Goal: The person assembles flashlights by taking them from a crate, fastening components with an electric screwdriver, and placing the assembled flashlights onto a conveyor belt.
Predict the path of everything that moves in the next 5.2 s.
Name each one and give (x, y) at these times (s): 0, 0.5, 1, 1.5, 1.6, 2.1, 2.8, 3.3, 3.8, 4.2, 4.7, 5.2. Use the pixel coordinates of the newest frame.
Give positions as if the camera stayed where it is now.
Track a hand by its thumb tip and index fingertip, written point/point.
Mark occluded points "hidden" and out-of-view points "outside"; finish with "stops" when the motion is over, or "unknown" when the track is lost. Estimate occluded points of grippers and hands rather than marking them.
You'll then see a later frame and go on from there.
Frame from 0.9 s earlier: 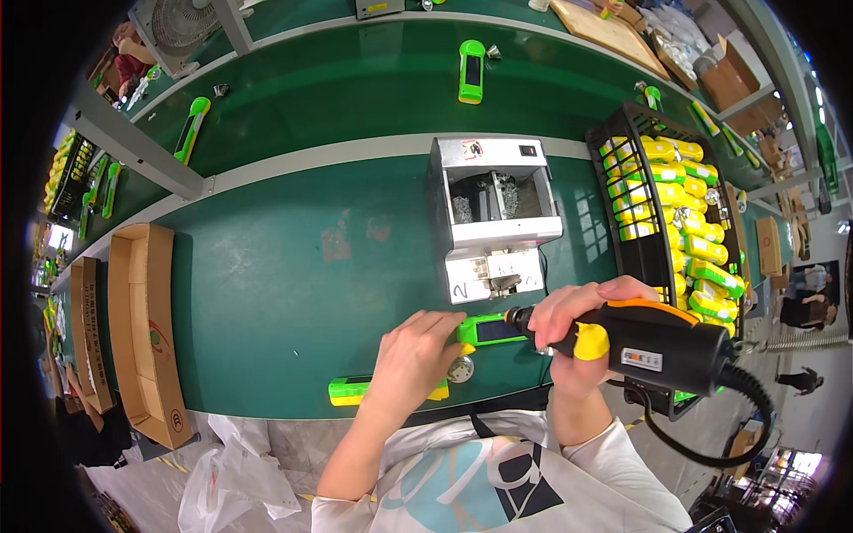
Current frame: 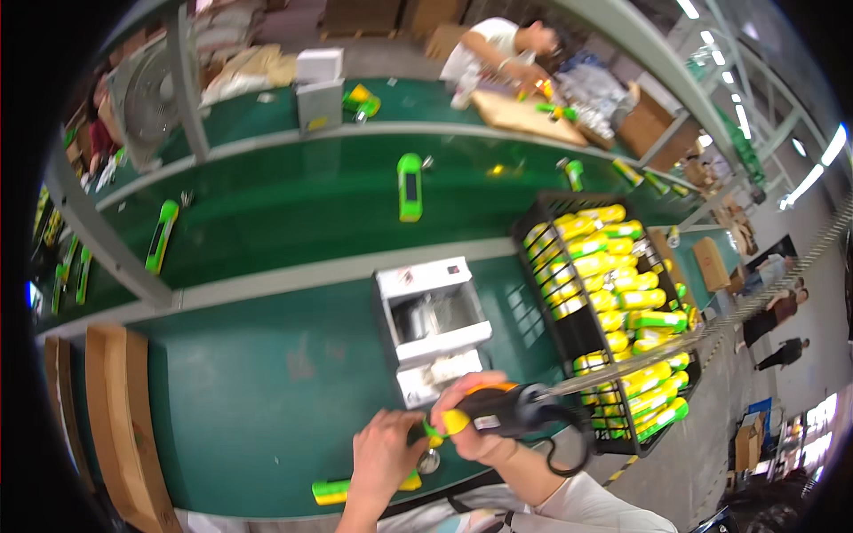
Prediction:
black and orange electric screwdriver: (490, 412) (458, 410) (467, 424) (622, 388) (611, 379) (576, 385) (566, 400) (552, 416) (537, 436) (530, 435) (531, 440) (500, 464)
green and yellow flashlight: (437, 429) (487, 404) (487, 404) (480, 413) (473, 413) (471, 418) (472, 419) (477, 407) stops
right hand: (441, 416)/(465, 385) (414, 419)/(432, 388) (422, 433)/(440, 390) (593, 388)/(595, 347) (589, 378)/(588, 339) (550, 391)/(549, 352) (525, 419)/(540, 365) (528, 425)/(530, 382) (525, 458)/(516, 407) (512, 455)/(511, 409) (478, 463)/(501, 416) (444, 475)/(468, 435)

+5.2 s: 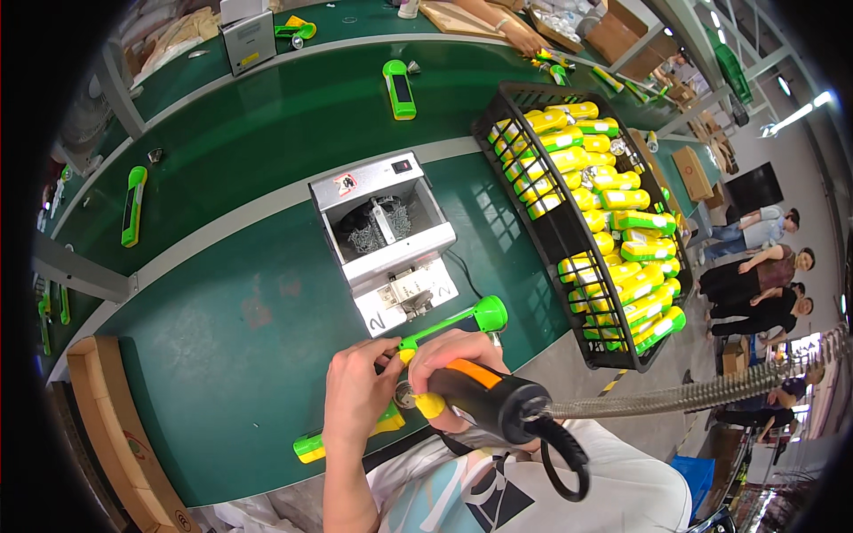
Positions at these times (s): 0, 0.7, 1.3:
black and orange electric screwdriver: (480, 397) (512, 385) (627, 326)
left hand: (400, 359)/(397, 343) (395, 357)/(397, 340) (416, 374)/(402, 332)
right hand: (419, 417)/(434, 367) (431, 404)/(453, 353) (613, 353)/(610, 297)

